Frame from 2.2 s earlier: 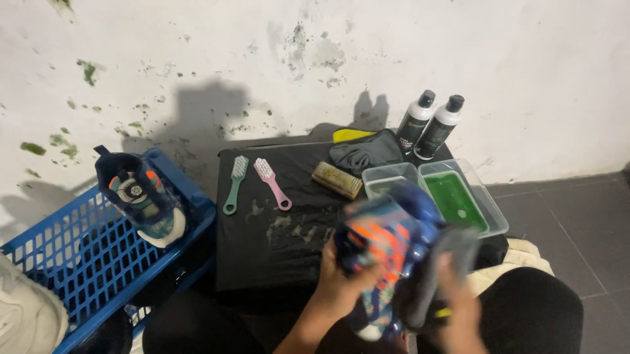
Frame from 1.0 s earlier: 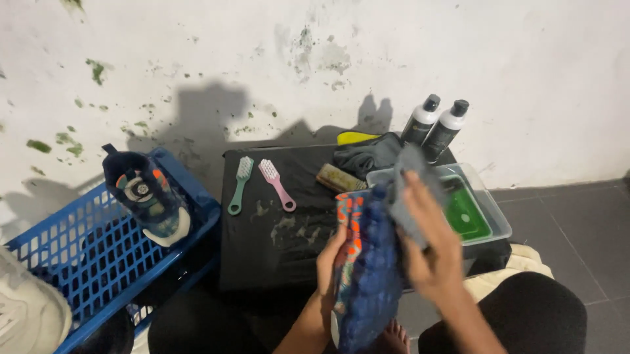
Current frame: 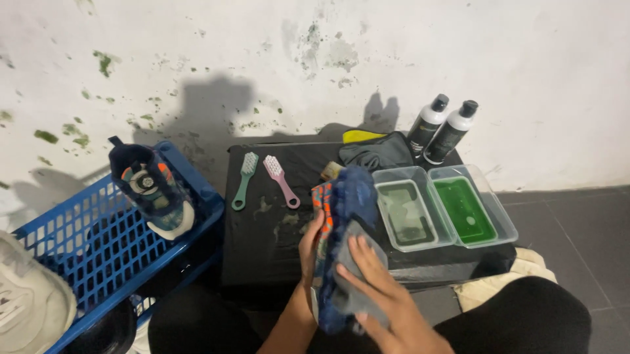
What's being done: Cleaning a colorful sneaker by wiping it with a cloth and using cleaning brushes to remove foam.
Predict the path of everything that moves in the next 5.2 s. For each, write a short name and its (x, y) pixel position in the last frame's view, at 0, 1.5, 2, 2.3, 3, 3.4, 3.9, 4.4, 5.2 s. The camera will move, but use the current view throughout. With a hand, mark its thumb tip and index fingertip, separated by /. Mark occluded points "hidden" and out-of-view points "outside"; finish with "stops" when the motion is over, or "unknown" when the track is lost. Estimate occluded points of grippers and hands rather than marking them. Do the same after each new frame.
blue and orange patterned sneaker: (341, 244) (348, 247) (344, 252) (359, 259) (362, 248) (349, 211) (362, 242) stops
grey and yellow cloth: (360, 275) (374, 275) (374, 290) (394, 255) (437, 224) (359, 256) (366, 248) (367, 260) (370, 261)
left hand: (314, 252)/(328, 250) (335, 214)/(353, 208) (334, 216)/(348, 212) (352, 226)/(369, 220) (346, 217)/(358, 210) (325, 216)/(341, 219) (342, 219)/(356, 215) (351, 224)/(361, 219) (354, 221)/(360, 214)
right hand: (357, 310)/(337, 266) (380, 279)/(375, 234) (377, 305)/(369, 252) (398, 239)/(384, 212) (452, 226)/(429, 244) (343, 293)/(336, 249) (366, 256)/(359, 214) (371, 263)/(370, 220) (369, 258)/(367, 216)

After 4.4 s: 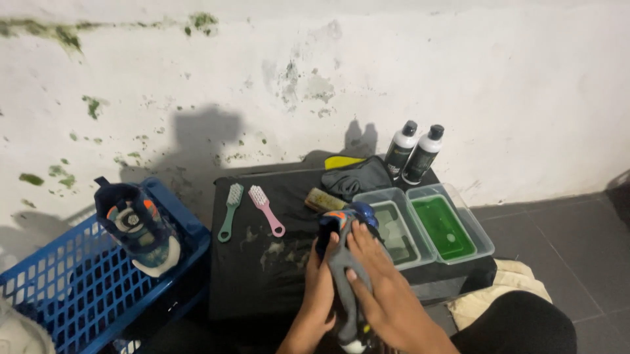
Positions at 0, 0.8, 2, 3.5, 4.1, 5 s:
blue and orange patterned sneaker: (343, 258) (342, 253) (324, 252) (311, 251) (312, 256) (344, 238)
grey and yellow cloth: (346, 275) (349, 276) (349, 310) (359, 303) (385, 300) (360, 305)
left hand: (332, 240)/(342, 236) (334, 238)/(341, 231) (291, 231)/(315, 226) (268, 233)/(296, 225) (263, 237)/(291, 226) (353, 255)/(323, 222)
right hand: (350, 279)/(348, 236) (348, 273)/(344, 232) (348, 326)/(346, 284) (363, 302)/(367, 260) (393, 298)/(375, 293) (363, 299)/(365, 254)

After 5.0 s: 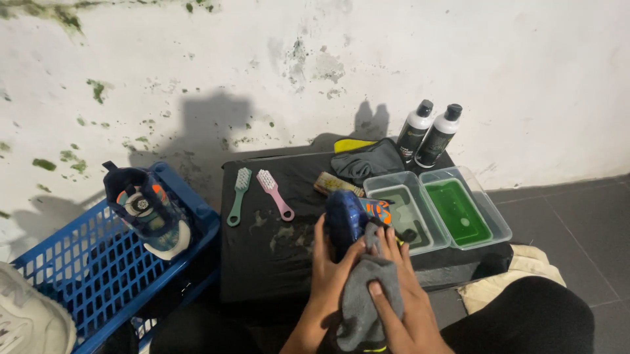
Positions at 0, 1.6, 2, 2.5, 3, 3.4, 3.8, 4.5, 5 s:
blue and orange patterned sneaker: (352, 228) (368, 246) (360, 267) (370, 280) (344, 238) (326, 242) (331, 254) (340, 236) (354, 278)
grey and yellow cloth: (369, 295) hidden (382, 245) (395, 229) (356, 278) (353, 310) (373, 304) (468, 215) (386, 244)
left hand: (361, 245)/(331, 212) (367, 246)/(345, 211) (379, 265)/(348, 213) (368, 272)/(346, 203) (340, 247)/(320, 201) (305, 236)/(286, 200) (300, 252)/(318, 242) (361, 272)/(305, 192) (380, 323)/(335, 230)

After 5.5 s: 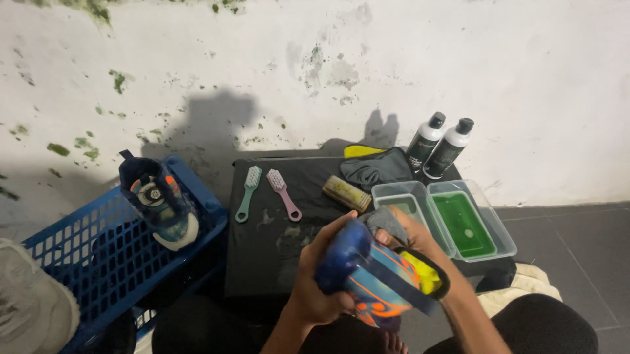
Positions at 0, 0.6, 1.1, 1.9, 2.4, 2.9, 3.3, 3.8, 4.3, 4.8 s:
blue and orange patterned sneaker: (372, 275) (337, 263) (335, 263) (342, 252) (337, 194) (342, 204) (361, 224) (350, 225) (335, 210) (342, 220)
grey and yellow cloth: (404, 248) (400, 296) (395, 295) (403, 278) (387, 212) (375, 199) (397, 196) (385, 219) (376, 230) (378, 226)
left hand: (360, 303)/(356, 218) (279, 219)/(330, 217) (272, 214)/(325, 215) (279, 208)/(325, 201) (298, 181)/(327, 173) (317, 178)/(336, 178) (334, 192)/(352, 194) (323, 194)/(344, 195) (303, 188)/(325, 186) (311, 198)/(340, 195)
right hand: (378, 236)/(370, 236) (379, 268)/(370, 258) (379, 267)/(373, 263) (408, 280)/(389, 274) (388, 208)/(377, 217) (368, 199)/(356, 201) (388, 201)/(378, 201) (376, 214)/(370, 212) (380, 230)/(372, 213) (380, 232)/(365, 207)

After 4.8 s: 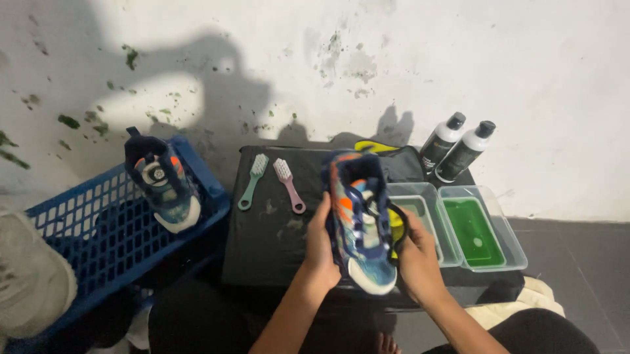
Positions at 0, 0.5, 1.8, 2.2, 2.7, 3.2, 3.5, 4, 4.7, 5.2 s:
blue and orange patterned sneaker: (360, 221) (343, 200) (376, 188) (383, 212) (373, 206) (374, 206) (376, 204) (379, 207) (387, 204) (387, 210)
grey and yellow cloth: (397, 231) (396, 232) (411, 197) (417, 218) (401, 217) (401, 220) (406, 214) (409, 219) (425, 197) (423, 204)
left hand: (330, 196)/(360, 196) (312, 182)/(337, 176) (394, 233)/(386, 195) (389, 233)/(378, 194) (382, 227)/(369, 189) (381, 228)/(370, 191) (379, 226)/(371, 189) (383, 227)/(373, 189) (392, 225)/(380, 185) (390, 228)/(380, 189)
right hand: (398, 238)/(385, 210) (382, 238)/(384, 218) (431, 210)/(435, 194) (411, 216)/(417, 201) (392, 219)/(391, 203) (392, 219)/(389, 206) (395, 212)/(396, 198) (396, 220)/(398, 205) (422, 196)/(424, 176) (419, 199)/(420, 179)

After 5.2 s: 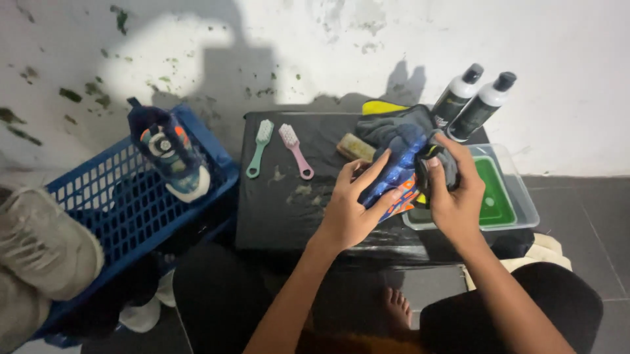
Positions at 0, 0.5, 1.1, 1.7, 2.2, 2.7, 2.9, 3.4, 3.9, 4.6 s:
blue and orange patterned sneaker: (396, 175) (399, 171) (404, 172) (388, 170) (390, 169) (386, 172) (378, 172) (381, 171) (371, 167) (361, 169)
grey and yellow cloth: (436, 167) (445, 164) (451, 145) (431, 135) (427, 133) (426, 141) (408, 154) (417, 145) (401, 151) (390, 154)
left hand: (399, 194)/(387, 152) (407, 193)/(393, 146) (411, 191)/(393, 148) (401, 178)/(383, 144) (404, 178)/(387, 142) (398, 175)/(382, 141) (393, 171)/(379, 139) (385, 165)/(374, 141) (371, 156)/(366, 136) (355, 150)/(358, 130)
right hand: (432, 161)/(434, 138) (423, 170)/(431, 141) (442, 143)/(451, 112) (417, 136)/(430, 107) (427, 133)/(427, 109) (418, 144)/(416, 125) (391, 166)/(390, 148) (405, 149)/(402, 133) (393, 152)/(392, 139) (377, 166)/(372, 151)

